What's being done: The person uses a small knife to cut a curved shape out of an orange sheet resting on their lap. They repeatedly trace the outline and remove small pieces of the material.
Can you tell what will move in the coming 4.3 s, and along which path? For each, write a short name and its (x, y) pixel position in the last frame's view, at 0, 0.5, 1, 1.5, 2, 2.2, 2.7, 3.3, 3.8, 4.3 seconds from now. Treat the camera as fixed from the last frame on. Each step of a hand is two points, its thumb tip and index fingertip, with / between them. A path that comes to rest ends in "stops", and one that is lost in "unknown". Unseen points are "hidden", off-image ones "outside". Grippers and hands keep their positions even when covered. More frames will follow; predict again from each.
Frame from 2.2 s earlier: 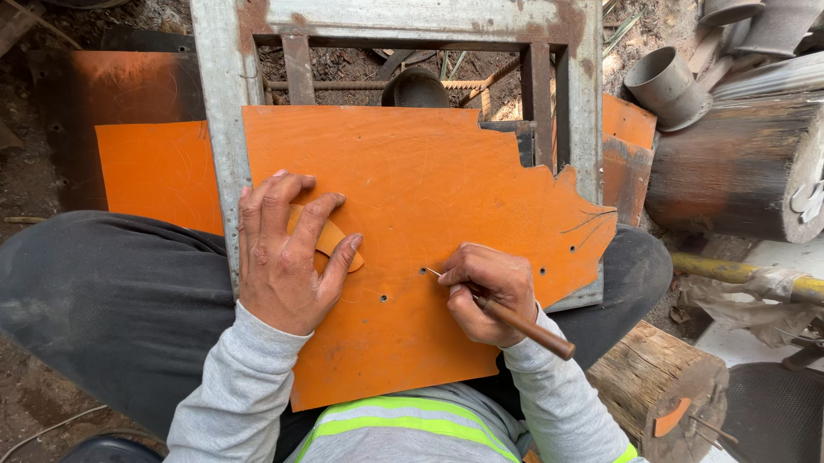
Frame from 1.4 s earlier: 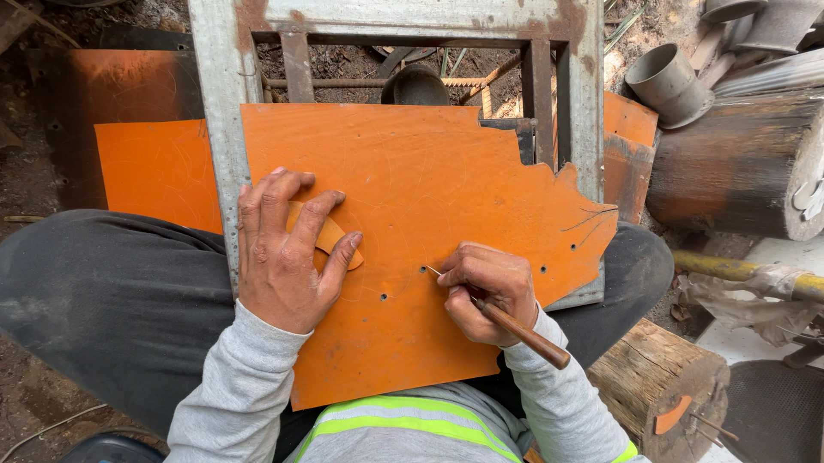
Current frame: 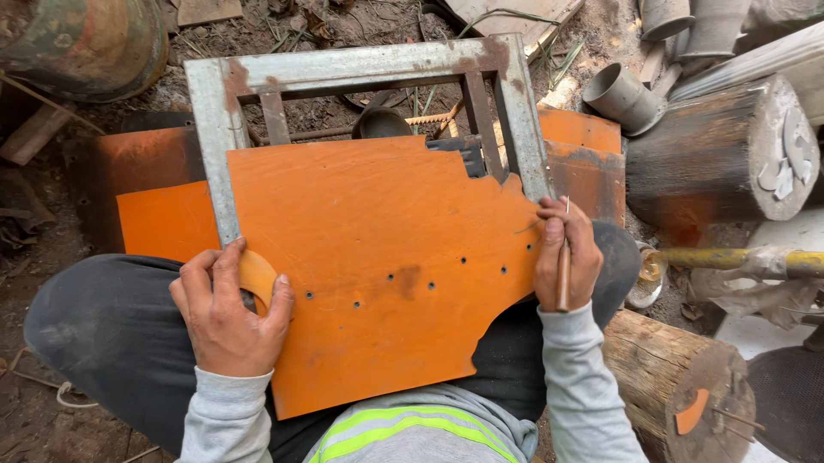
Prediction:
large orange sheet with holes and jagged edge: (376, 261) (359, 270) (361, 269) (357, 270) (347, 276) (345, 273) stops
small curved orange template: (259, 277) (226, 283) (303, 268) (404, 247) (471, 204) (472, 200) (436, 225) (400, 254) (391, 258) (390, 258)
wooden-handled scribing knife: (564, 261) (536, 314) (530, 289) (508, 295) (471, 272) (470, 269) (448, 293) (423, 319) stops
left hand: (282, 284)/(240, 246) (247, 284)/(215, 248) (331, 252)/(328, 232) (351, 244)/(353, 211) (264, 178)/(273, 159) (259, 177)/(268, 156) (266, 177)/(260, 154) (333, 236)/(349, 220) (338, 253)/(363, 234) (340, 255)/(364, 234)
right hand: (553, 218)/(546, 212) (529, 262)/(528, 239) (526, 238)/(524, 221) (489, 243)/(491, 230) (458, 233)/(462, 215) (461, 232)/(466, 215) (426, 264)/(433, 235) (398, 295)/(398, 267) (402, 299)/(397, 277) (404, 303)/(395, 279)

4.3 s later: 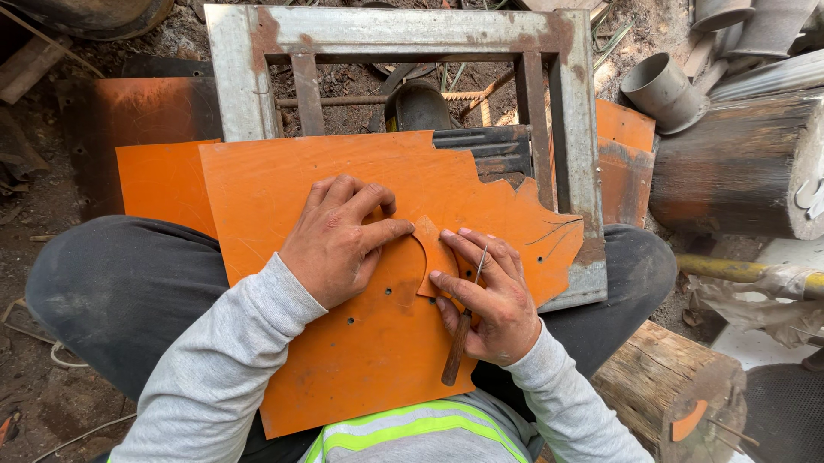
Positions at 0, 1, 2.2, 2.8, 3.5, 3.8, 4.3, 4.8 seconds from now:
left hand: (377, 245)/(407, 225) (364, 237)/(396, 221) (370, 247)/(407, 228) (371, 249)/(408, 228) (362, 231)/(395, 207) (355, 227)/(379, 208) (377, 252)/(408, 227) (375, 255)/(410, 228)

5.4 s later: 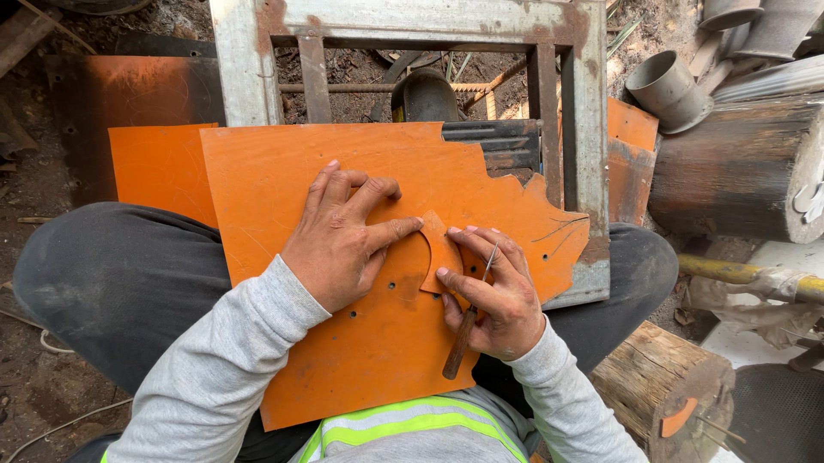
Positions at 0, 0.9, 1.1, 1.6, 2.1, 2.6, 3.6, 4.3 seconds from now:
wooden-handled scribing knife: (467, 322) (547, 246) (521, 241) (515, 238) (513, 277) (511, 359) (487, 363) (496, 357)
left hand: (380, 247)/(416, 221) (436, 293)/(437, 265) (441, 295)/(434, 271) (442, 298)/(434, 274) (442, 302)/(434, 273) (443, 296)/(433, 270) (435, 283)/(436, 265) (427, 282)/(437, 263)
right hand: (449, 296)/(441, 274) (492, 223)/(471, 221) (474, 218)/(463, 213) (469, 219)/(457, 216) (477, 244)/(467, 244) (486, 314)/(478, 309) (453, 324)/(443, 318) (462, 320)/(457, 314)

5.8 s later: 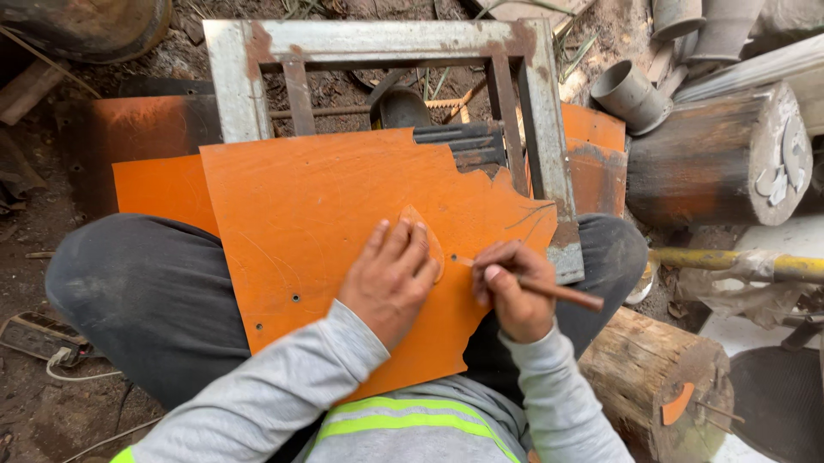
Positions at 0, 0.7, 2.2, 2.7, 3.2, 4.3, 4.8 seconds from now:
small curved orange template: (430, 244) (421, 241) (417, 229) (425, 245) (414, 243) (415, 237) (415, 236)
wooden-handled scribing knife: (541, 287) (420, 161) (462, 160) (499, 159) (479, 218) (437, 222) (438, 236)
left hand: (420, 275)/(423, 250) (437, 280)/(427, 262) (436, 275)/(428, 259) (418, 278)/(426, 241) (420, 278)/(404, 201) (419, 283)/(403, 210) (417, 284)/(400, 210)
right hand: (491, 267)/(486, 266) (401, 200)/(401, 197) (429, 186)/(428, 188) (458, 185)/(451, 191) (439, 246)/(435, 241) (418, 266)/(415, 256) (420, 257)/(412, 239)

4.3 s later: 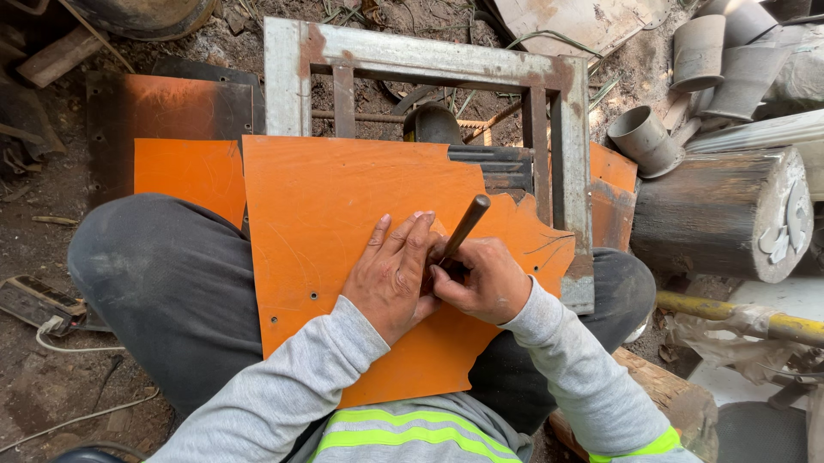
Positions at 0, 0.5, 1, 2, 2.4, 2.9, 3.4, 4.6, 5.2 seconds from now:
large orange sheet with holes and jagged edge: (388, 260) (389, 260) (386, 261) (392, 258) (400, 260) (393, 277) (385, 278) (387, 273) (392, 268)
small curved orange template: (436, 247) (436, 245) (434, 243) (513, 224) (587, 206) (560, 240) (513, 202) (457, 206) (500, 177)
wooden-handled scribing knife: (460, 234) (461, 248) (465, 302) (532, 252) (602, 240) (577, 274) (533, 270) (486, 222) (513, 206)
left hand: (433, 293)/(429, 218) (431, 293)/(426, 218) (434, 287)/(425, 220) (266, 217)/(234, 191) (269, 215)/(234, 184) (266, 226)/(225, 189) (353, 129)/(350, 97) (396, 159)/(408, 150) (390, 148)/(398, 137)
right hand: (436, 275)/(434, 265) (439, 266)/(435, 248) (444, 276)/(431, 245) (512, 236)/(536, 205) (593, 203)/(592, 208) (571, 235)/(567, 230) (522, 217)/(523, 200) (452, 220)/(465, 172) (486, 188)/(502, 156)

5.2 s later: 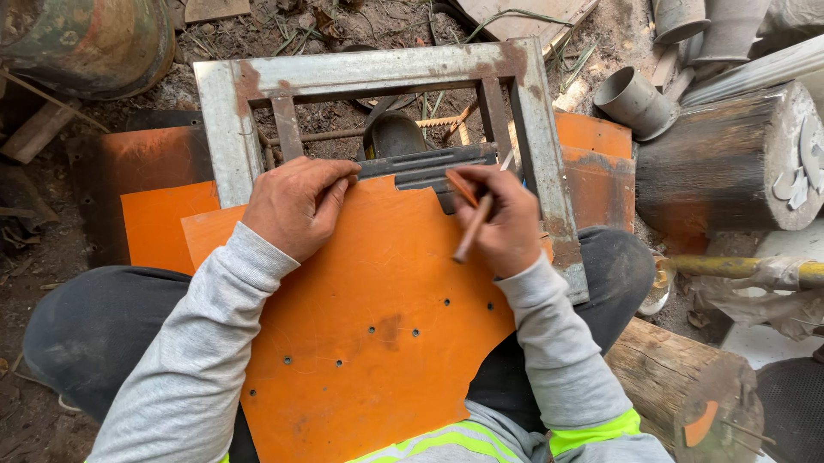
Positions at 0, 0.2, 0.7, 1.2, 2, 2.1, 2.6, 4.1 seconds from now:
small curved orange template: (462, 189) (499, 190) (464, 250) (464, 250) (448, 257) (446, 257) (445, 257) (416, 225)
wooden-handled scribing knife: (480, 216) (537, 223) (499, 306) (485, 295) (474, 306) (473, 307) (472, 307) (448, 274)
left hand: (344, 182)/(351, 169) (339, 177)/(344, 165) (338, 172)/(344, 157) (336, 172)/(342, 156) (336, 173)/(342, 157) (335, 173)/(343, 157) (337, 174)/(343, 160) (354, 215)/(375, 200)
right hand: (450, 203)/(461, 168) (504, 198)/(506, 182) (500, 291)/(477, 273) (456, 285)/(466, 257) (451, 296)/(451, 272) (449, 297)/(448, 275) (448, 297)/(449, 272) (427, 267)/(423, 248)

